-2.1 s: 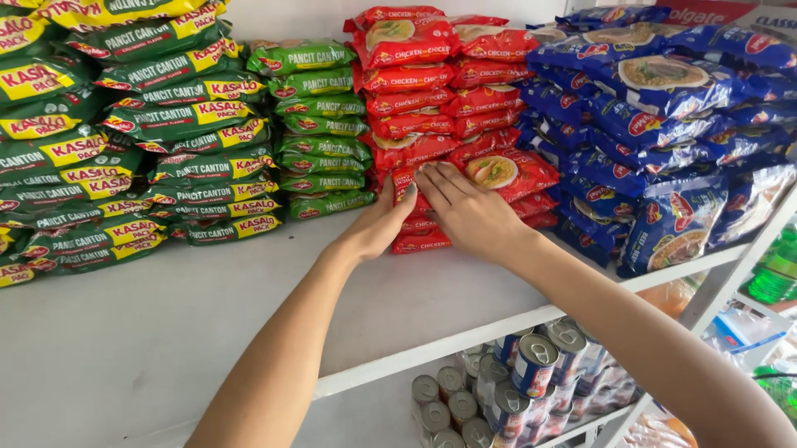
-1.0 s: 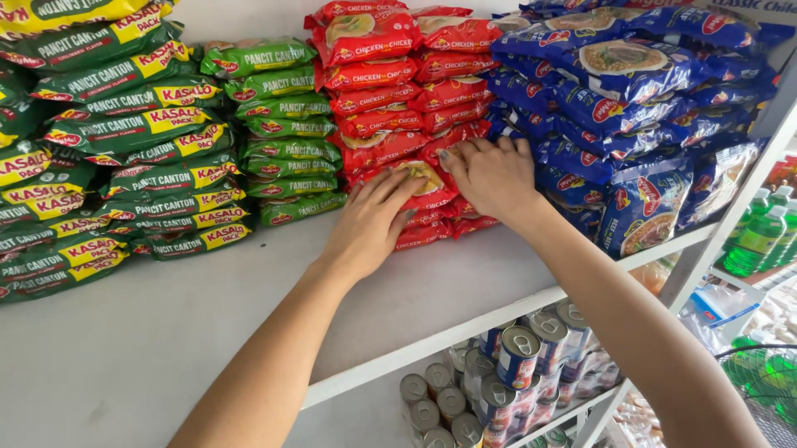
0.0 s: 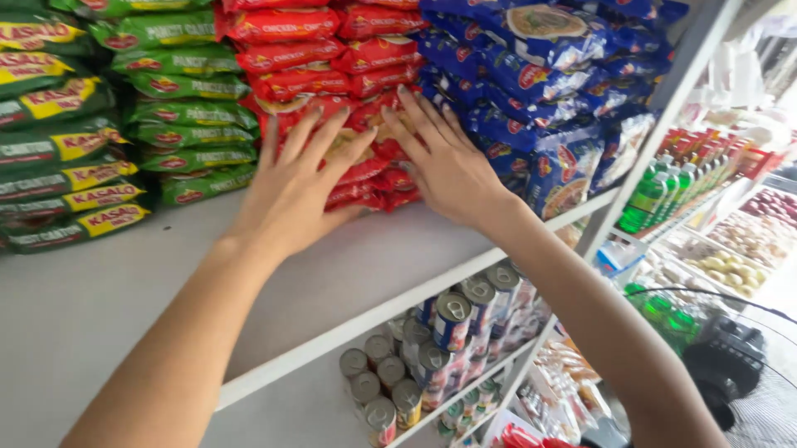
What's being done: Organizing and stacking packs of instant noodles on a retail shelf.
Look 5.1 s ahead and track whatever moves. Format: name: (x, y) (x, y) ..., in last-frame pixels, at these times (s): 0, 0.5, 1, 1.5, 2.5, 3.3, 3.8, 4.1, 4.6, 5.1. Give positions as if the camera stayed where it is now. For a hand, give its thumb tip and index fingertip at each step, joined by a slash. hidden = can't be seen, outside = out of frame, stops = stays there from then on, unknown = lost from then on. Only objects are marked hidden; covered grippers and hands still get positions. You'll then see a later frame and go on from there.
left hand: (362, 215)/(361, 125) (572, 413)/(591, 374) outside outside/(487, 442) outside outside outside outside outside outside
right hand: (410, 169)/(387, 115) (565, 386)/(563, 325) outside outside outside outside outside outside outside outside

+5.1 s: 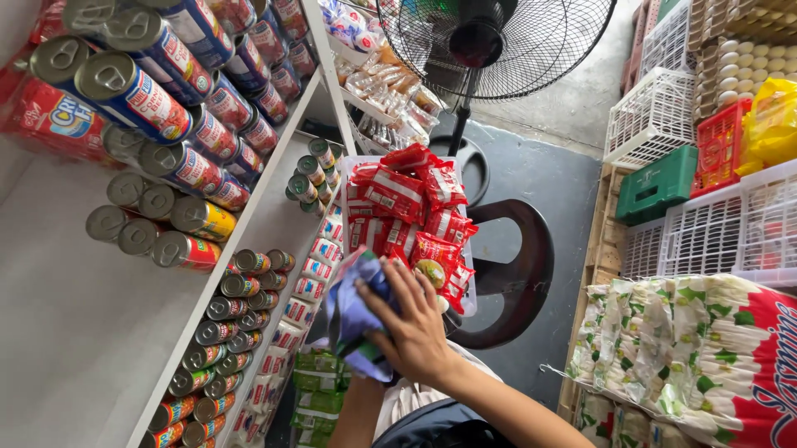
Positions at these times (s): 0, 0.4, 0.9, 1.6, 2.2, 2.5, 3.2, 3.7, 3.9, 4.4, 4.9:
blue patterned cloth: (359, 314) (384, 269) (414, 232) (351, 359) stops
red chicken noodle pack: (360, 319) (359, 324) (366, 316) (323, 326) (107, 429) hidden hidden hidden hidden outside outside
left hand: (353, 318)/(371, 289) (340, 319)/(363, 299) (300, 323)/(358, 280) (304, 363)/(292, 308) outside unknown
right hand: (368, 330)/(360, 285) (390, 282)/(392, 248) (414, 243)/(421, 217) (363, 326)/(342, 283) (206, 377)/(162, 378) unknown

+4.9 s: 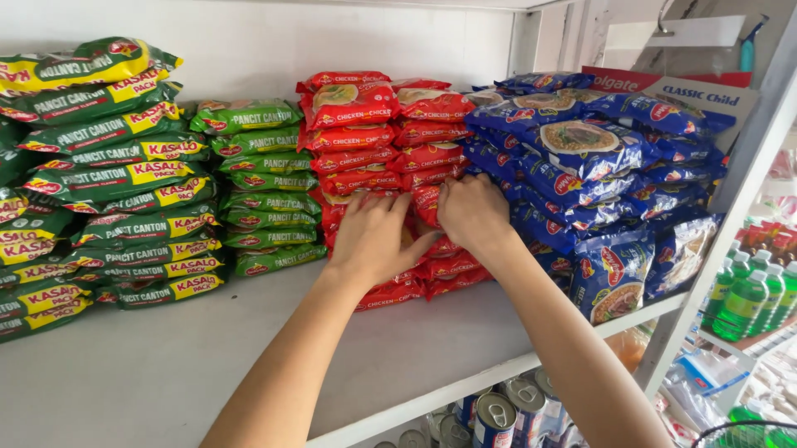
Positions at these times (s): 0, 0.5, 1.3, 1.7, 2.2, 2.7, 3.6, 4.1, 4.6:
red chicken noodle pack: (433, 204) (432, 206) (437, 209) (464, 210) (464, 210) hidden hidden hidden hidden
left hand: (432, 241)/(407, 203) (432, 242)/(407, 192) (439, 247)/(399, 178) (447, 252)/(424, 183) outside/(559, 430) outside outside outside outside
right hand: (444, 187)/(452, 191) (435, 186)/(434, 178) (455, 182)/(446, 175) (557, 309)/(526, 286) outside outside outside outside outside

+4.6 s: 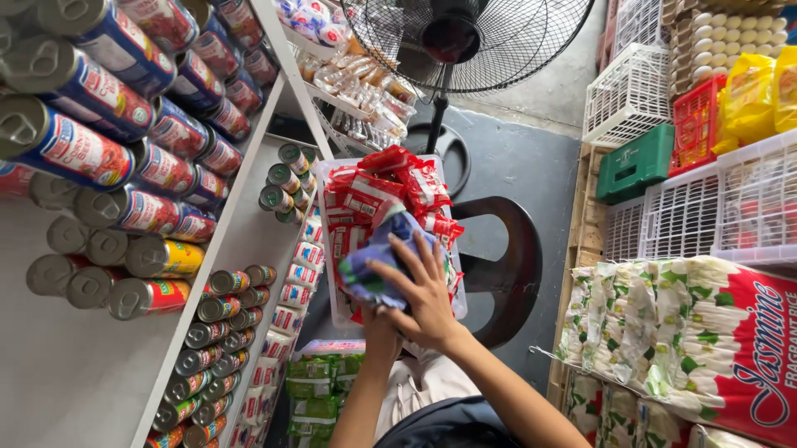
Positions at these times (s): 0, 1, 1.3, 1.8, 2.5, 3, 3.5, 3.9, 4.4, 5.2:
blue patterned cloth: (386, 261) (404, 257) (398, 289) (478, 261) (349, 312) (392, 247) (392, 242) (396, 241) (380, 257) (380, 257)
red chicken noodle pack: (374, 299) (380, 291) (370, 300) (362, 296) (364, 330) (380, 337) (378, 319) (363, 309) (327, 331) outside
left hand: (387, 297)/(372, 275) (383, 316)/(332, 283) (394, 325)/(346, 274) (295, 309)/(348, 273) (335, 311)/(355, 285) (327, 327)/(379, 287) (390, 326)/(368, 274) (341, 337)/(352, 292) (320, 379)/(320, 311) outside
right hand: (379, 305)/(371, 264) (415, 276)/(413, 243) (408, 300)/(405, 270) (503, 292)/(527, 270) (376, 326)/(352, 283) (414, 266)/(410, 223) (403, 263)/(403, 227) (418, 251)/(401, 226) (358, 313)/(343, 269) outside

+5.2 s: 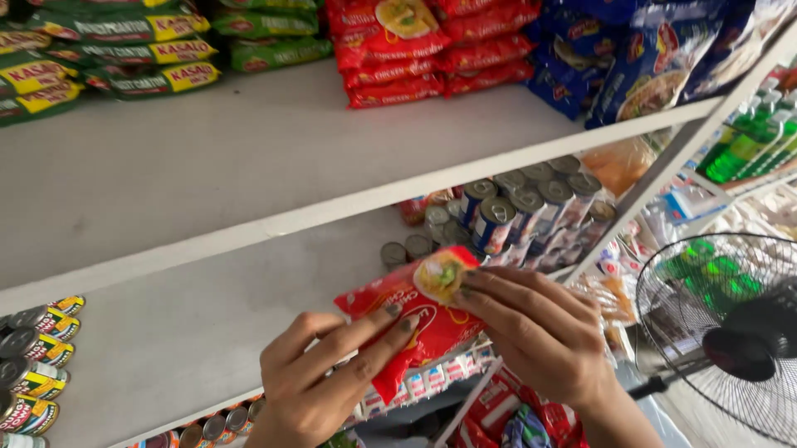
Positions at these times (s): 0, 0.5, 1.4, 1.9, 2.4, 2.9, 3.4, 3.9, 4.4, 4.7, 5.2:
red chicken noodle pack: (413, 316) outside (357, 15) (360, 22) (361, 22) (363, 21) (367, 4) (378, 4) (356, 5) (362, 15) (357, 15)
left hand: (397, 340)/(399, 321) (317, 23)/outside (319, 73)/(316, 53) (325, 88)/(309, 46) (316, 93)/(321, 42) (325, 56)/(347, 4) (379, 38)/outside (339, 50)/outside (304, 35)/outside (330, 63)/(334, 8) (326, 87)/(299, 5)
right hand: (468, 308)/(468, 288) outside (378, 59)/(377, 6) (373, 68)/(356, 2) (369, 76)/outside (385, 50)/outside (413, 26)/outside (395, 10)/outside (407, 32)/outside (388, 63)/outside (371, 86)/outside

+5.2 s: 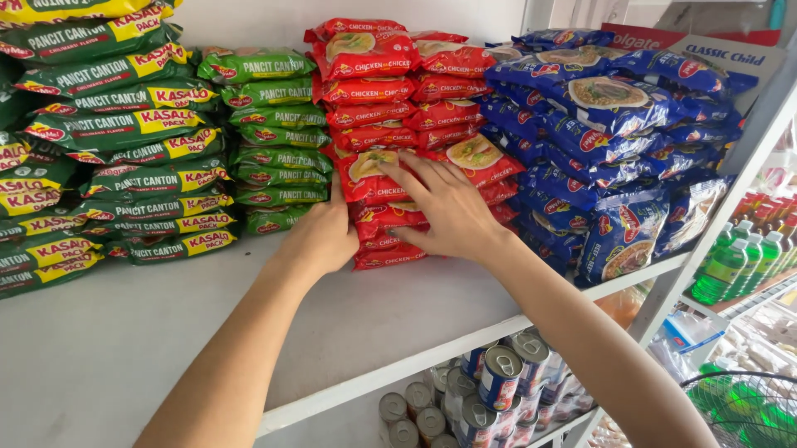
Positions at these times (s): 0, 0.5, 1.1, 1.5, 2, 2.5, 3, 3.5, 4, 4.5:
red chicken noodle pack: (379, 175) (377, 173) (383, 176) (389, 174) (393, 171) (396, 174) (393, 176) (393, 172) (423, 188) hidden
left hand: (348, 227)/(327, 164) (352, 228)/(328, 183) (389, 203)/(369, 163) (377, 196)/(369, 168) (377, 196)/(367, 167) (396, 203)/(392, 152) (386, 195)/(387, 156) (394, 209)/(387, 160) (440, 203)/(436, 166) outside
right hand: (391, 232)/(386, 163) (394, 239)/(382, 164) (400, 210)/(393, 164) (425, 179)/(411, 145) (460, 148)/(467, 149) (453, 148)/(454, 125) (415, 184)/(405, 154) (450, 144)/(453, 139) (536, 230)/(516, 204) outside

